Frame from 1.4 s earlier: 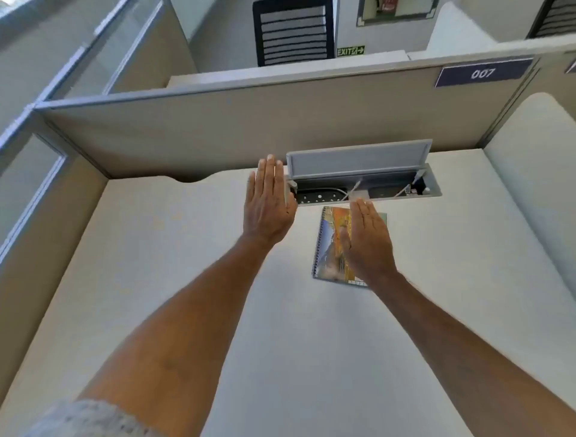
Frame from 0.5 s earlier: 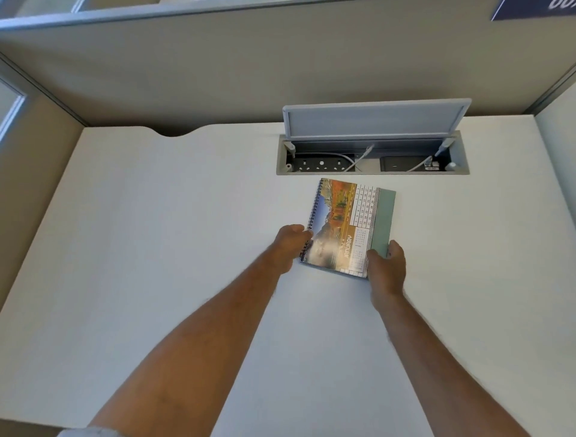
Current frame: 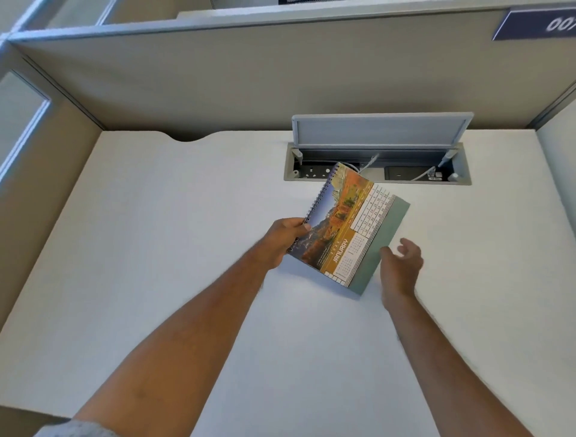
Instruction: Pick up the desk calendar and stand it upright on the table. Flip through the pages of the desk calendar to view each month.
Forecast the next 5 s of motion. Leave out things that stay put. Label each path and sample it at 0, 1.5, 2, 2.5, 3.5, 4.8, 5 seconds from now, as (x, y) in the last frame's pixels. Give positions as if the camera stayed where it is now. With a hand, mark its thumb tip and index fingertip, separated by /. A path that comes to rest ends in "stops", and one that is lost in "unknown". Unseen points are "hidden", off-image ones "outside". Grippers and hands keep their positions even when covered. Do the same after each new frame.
spiral-bound desk calendar: (348, 228) (176, 189) (171, 179) (176, 175) (174, 177) (155, 176) (157, 177)
left hand: (310, 227)/(311, 237) (128, 182)/(117, 179) (113, 175)/(123, 178) (106, 167)/(113, 162) (103, 162)/(121, 166) (101, 164)/(114, 161) (102, 161)/(115, 168)
right hand: (383, 250)/(398, 241) (207, 175)/(203, 176) (203, 159)/(199, 159) (217, 178)/(215, 177) (214, 185)/(219, 180) (170, 113)/(161, 119) (178, 124)/(170, 124)

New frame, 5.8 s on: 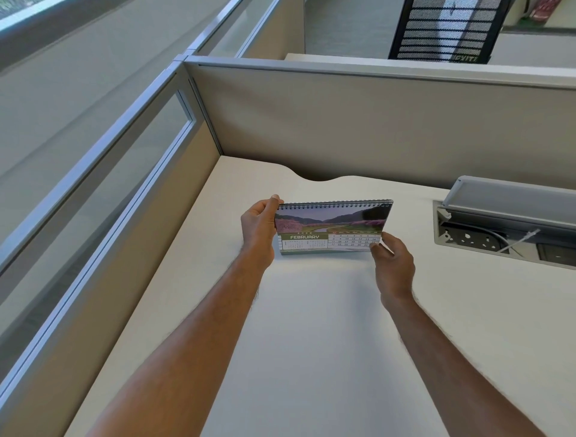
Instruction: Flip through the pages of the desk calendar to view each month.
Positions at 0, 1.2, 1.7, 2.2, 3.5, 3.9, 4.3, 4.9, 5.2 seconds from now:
left hand: (273, 199)/(283, 206) (271, 218)/(284, 212) (275, 199)/(277, 205) (272, 198)/(282, 207) (274, 204)/(285, 206) (276, 199)/(282, 208) stops
right hand: (374, 246)/(380, 236) (410, 171)/(398, 183) (395, 217)/(396, 211) (378, 243)/(381, 232) (410, 168)/(392, 178) (400, 215)/(395, 213) (373, 251)/(374, 235) (370, 251)/(381, 255) (375, 253)/(382, 252)

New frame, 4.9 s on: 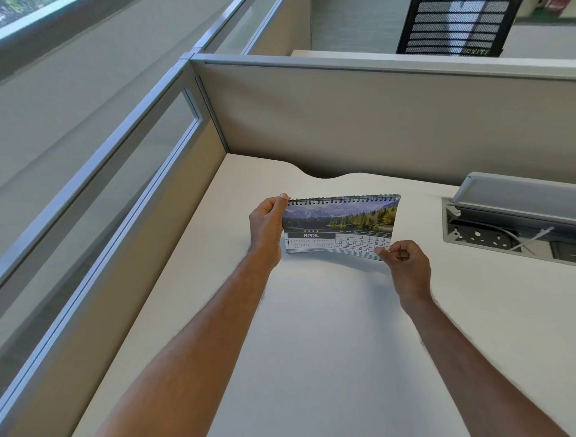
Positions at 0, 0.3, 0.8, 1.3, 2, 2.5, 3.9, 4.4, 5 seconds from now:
left hand: (280, 196)/(289, 205) (283, 196)/(290, 201) (283, 196)/(290, 199) (281, 196)/(293, 201) (283, 199)/(289, 204) (282, 196)/(290, 204) (275, 213)/(289, 208) (283, 198)/(290, 209) (281, 197)/(289, 209)
right hand: (377, 249)/(388, 252) (383, 251)/(390, 249) (385, 252)/(395, 247) (405, 206)/(417, 193) (402, 213)/(404, 202) (382, 246)/(386, 231) (420, 192)/(426, 187) (389, 201)/(387, 176) (398, 207)/(393, 197)

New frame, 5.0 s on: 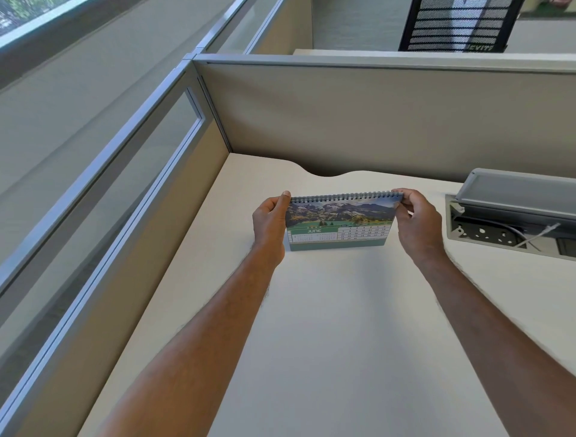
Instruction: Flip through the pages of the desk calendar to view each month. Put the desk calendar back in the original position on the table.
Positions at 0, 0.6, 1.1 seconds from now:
left hand: (284, 195)/(291, 207) (284, 197)/(292, 207) (270, 209)/(272, 209)
right hand: (401, 204)/(395, 194) (402, 209)/(390, 206) (393, 214)/(408, 196)

